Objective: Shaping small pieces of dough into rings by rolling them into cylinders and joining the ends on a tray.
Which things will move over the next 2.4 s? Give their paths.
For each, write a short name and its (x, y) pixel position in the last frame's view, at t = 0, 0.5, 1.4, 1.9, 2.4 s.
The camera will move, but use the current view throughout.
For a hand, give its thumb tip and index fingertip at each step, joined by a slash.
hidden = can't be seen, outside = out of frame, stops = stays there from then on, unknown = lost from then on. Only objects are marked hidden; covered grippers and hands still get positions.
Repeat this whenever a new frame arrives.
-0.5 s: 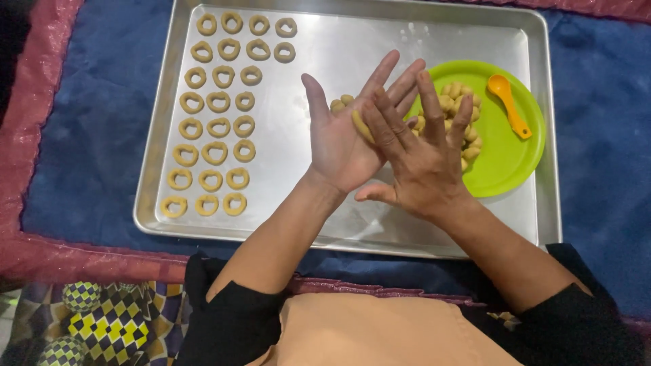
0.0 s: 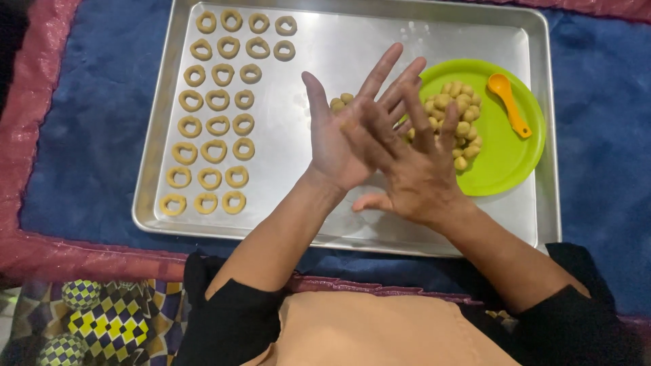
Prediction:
rolled strip of yellow dough: hidden hidden (392, 107) (399, 112) (380, 126)
left hand: (302, 76)/(395, 50) (304, 78)/(405, 53) (388, 89)/(409, 92) (392, 88)/(403, 79) (370, 116)/(368, 109)
right hand: (347, 207)/(342, 124) (342, 209)/(346, 122) (411, 136)/(425, 113) (419, 122)/(427, 107) (396, 108)/(392, 100)

